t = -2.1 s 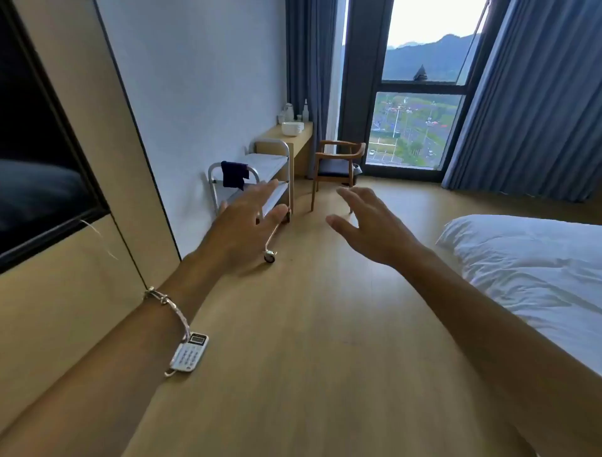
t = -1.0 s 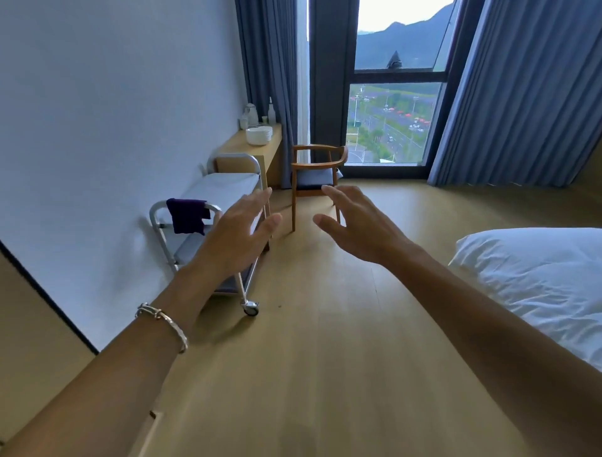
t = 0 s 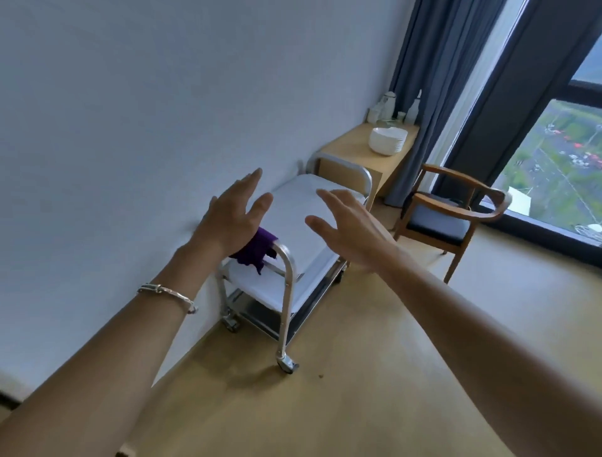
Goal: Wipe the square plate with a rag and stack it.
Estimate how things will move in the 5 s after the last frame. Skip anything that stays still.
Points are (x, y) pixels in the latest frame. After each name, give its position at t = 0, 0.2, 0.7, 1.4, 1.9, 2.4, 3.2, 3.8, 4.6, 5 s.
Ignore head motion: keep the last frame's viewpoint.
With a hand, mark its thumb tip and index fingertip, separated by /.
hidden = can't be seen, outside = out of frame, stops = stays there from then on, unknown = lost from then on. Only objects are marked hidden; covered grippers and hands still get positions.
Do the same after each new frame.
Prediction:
purple rag: (257, 249) (257, 249) (257, 249) (251, 238) (256, 226) (333, 156) (442, 182) (435, 139) (397, 123) (388, 104)
left hand: (270, 192)/(261, 166) (252, 178)/(242, 159) (239, 192)/(225, 177) (243, 225)/(252, 213) (251, 199)/(254, 204) (320, 137)/(324, 144) (437, 156)/(440, 160) (433, 121)/(431, 126) (392, 104)/(393, 109) (387, 93)/(385, 90)
right hand: (306, 216)/(316, 182) (277, 195)/(283, 171) (252, 197)/(254, 181) (253, 232)/(259, 230) (272, 204)/(271, 212) (350, 144)/(347, 149) (470, 165)/(464, 166) (453, 127)/(449, 130) (396, 113)/(394, 111) (391, 97)/(388, 98)

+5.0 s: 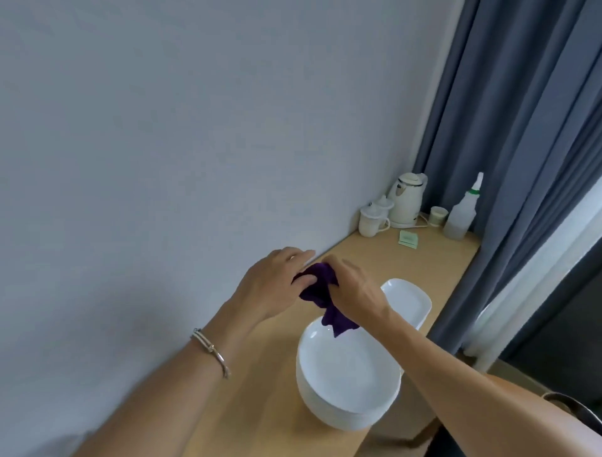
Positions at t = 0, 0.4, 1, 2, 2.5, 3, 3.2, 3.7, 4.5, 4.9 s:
purple rag: (325, 294) (300, 253) (303, 264) (400, 308) (394, 304) (399, 297) (405, 294) (400, 302) (394, 299) (389, 291)
left hand: (312, 270)/(314, 249) (275, 236)/(268, 218) (287, 247)/(272, 237) (399, 304)/(376, 282) (425, 328)/(392, 307) (442, 323)/(402, 305) (431, 317)/(387, 298) (419, 319)/(393, 295) (424, 323)/(376, 307) (417, 321)/(390, 303)
right hand: (333, 279)/(323, 277) (305, 234)/(297, 232) (297, 249)/(292, 249) (406, 308)/(398, 304) (397, 318)/(379, 296) (403, 307)/(388, 294) (410, 305)/(394, 293) (401, 314)/(399, 314) (394, 309)/(380, 300) (387, 302)/(374, 289)

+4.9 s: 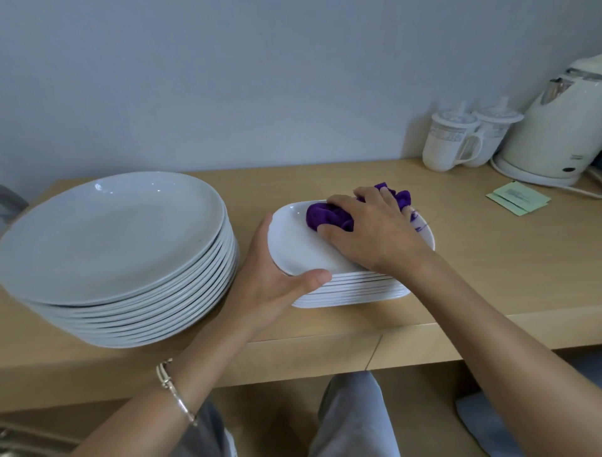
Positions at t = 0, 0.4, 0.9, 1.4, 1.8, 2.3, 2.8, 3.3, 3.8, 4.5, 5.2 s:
purple rag: (343, 214) (315, 224) (319, 207) (357, 205) (338, 230) (364, 200) (363, 233) (317, 213) (368, 199) (381, 227) (327, 229)
left hand: (328, 272)/(300, 212) (350, 270)/(308, 223) (345, 273)/(282, 205) (340, 274)/(283, 206) (350, 279)/(323, 221) (365, 270)/(348, 204) (366, 265)/(325, 213) (362, 268)/(342, 231) (359, 264)/(320, 213) (357, 269)/(325, 215) (346, 291)/(341, 226)
right hand: (319, 223)/(321, 198) (299, 243)/(296, 240) (297, 217)/(299, 195) (339, 212)/(338, 196) (329, 242)/(318, 233) (348, 205)/(356, 189) (355, 249)/(349, 248) (308, 226)/(322, 244) (352, 199)/(353, 200) (370, 235)/(362, 234) (315, 237)/(310, 226)

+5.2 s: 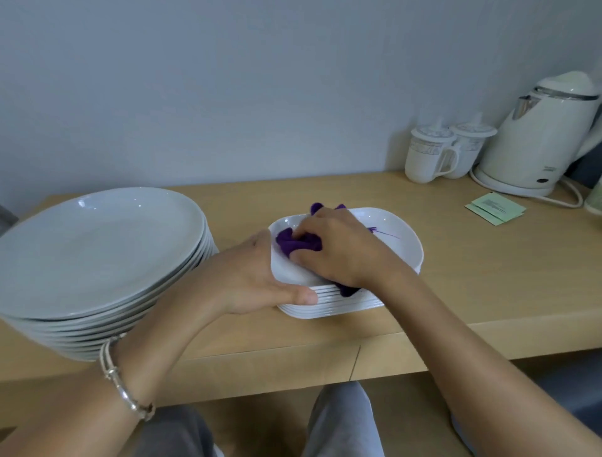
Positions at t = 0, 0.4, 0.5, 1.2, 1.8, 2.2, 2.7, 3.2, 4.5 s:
purple rag: (305, 241) (352, 224) (314, 225) (376, 221) (388, 215) (399, 201) (392, 219) (387, 223) (349, 222)
white square plate: (348, 246) (348, 246) (348, 246) (348, 246) (340, 250) (340, 242) (338, 252) (332, 253) (328, 241)
left hand: (320, 302)/(318, 238) (319, 299)/(295, 231) (322, 303)/(307, 231) (320, 292)/(297, 267) (300, 284)/(295, 293) (288, 267)/(293, 272) (272, 278)/(308, 272) (292, 285)/(305, 281) (321, 272)/(292, 216)
right hand: (293, 249)/(289, 239) (338, 225)/(344, 212) (302, 234)/(307, 221) (369, 220)/(356, 221) (372, 210)/(366, 206) (383, 191)/(376, 184) (379, 210)/(371, 201) (372, 216)/(368, 208) (339, 222)/(332, 213)

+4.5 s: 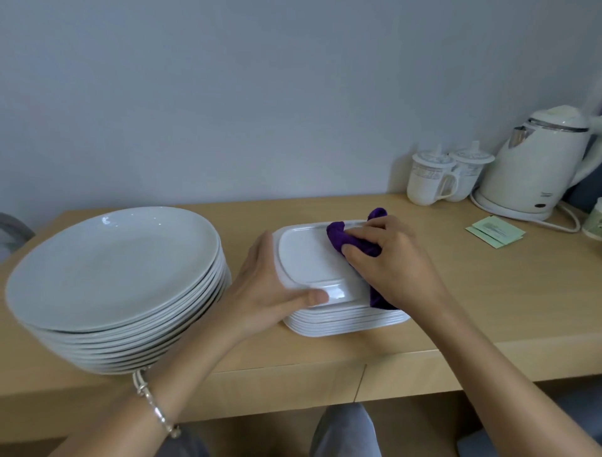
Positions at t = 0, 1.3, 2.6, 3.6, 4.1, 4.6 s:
purple rag: (356, 243) (363, 238) (293, 267) (299, 269) (328, 245) (305, 247)
white square plate: (337, 262) (342, 267) (352, 263) (364, 262) stops
left hand: (329, 291)/(300, 236) (330, 312)/(311, 248) (322, 306)/(320, 254) (327, 299)/(323, 253) (337, 311)/(313, 247) (336, 312)/(310, 249)
right hand: (346, 243)/(340, 234) (351, 238)/(353, 226) (282, 278)/(279, 259) (286, 277)/(282, 257) (314, 250)/(311, 239) (292, 253)/(292, 234)

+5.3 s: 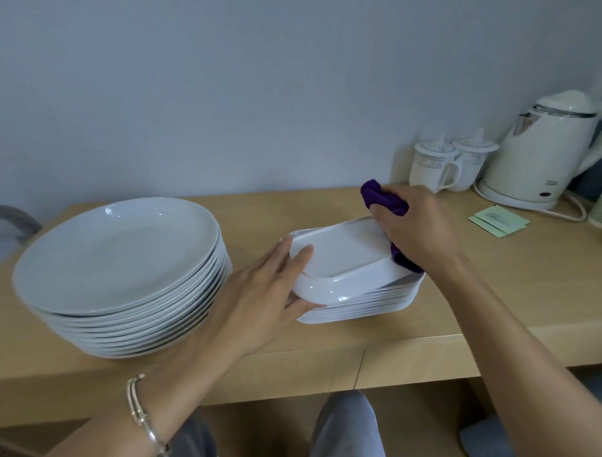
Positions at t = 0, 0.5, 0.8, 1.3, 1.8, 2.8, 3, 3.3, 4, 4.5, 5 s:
purple rag: (388, 207) (379, 172) (373, 195) (373, 199) (416, 199) (375, 253) (353, 239) (319, 271) (335, 271) (307, 247) (354, 239)
white square plate: (350, 258) (316, 168) (319, 200) (319, 212) stops
left hand: (309, 297)/(299, 257) (279, 173)/(271, 169) (280, 186)/(278, 188) (276, 213)/(265, 212) (336, 291)/(306, 233) (327, 306)/(310, 236) (328, 306)/(307, 232) (329, 308)/(302, 229) (335, 313)/(302, 222) (330, 310)/(301, 233) (328, 307)/(310, 237)
right hand: (376, 204)/(372, 196) (366, 167)/(365, 149) (360, 190)/(358, 175) (360, 194)/(355, 182) (405, 192)/(397, 186) (360, 258)/(360, 261) (323, 235)/(329, 231) (303, 285)/(304, 294) (321, 283)/(323, 289) (283, 264)/(285, 275) (329, 230)/(331, 237)

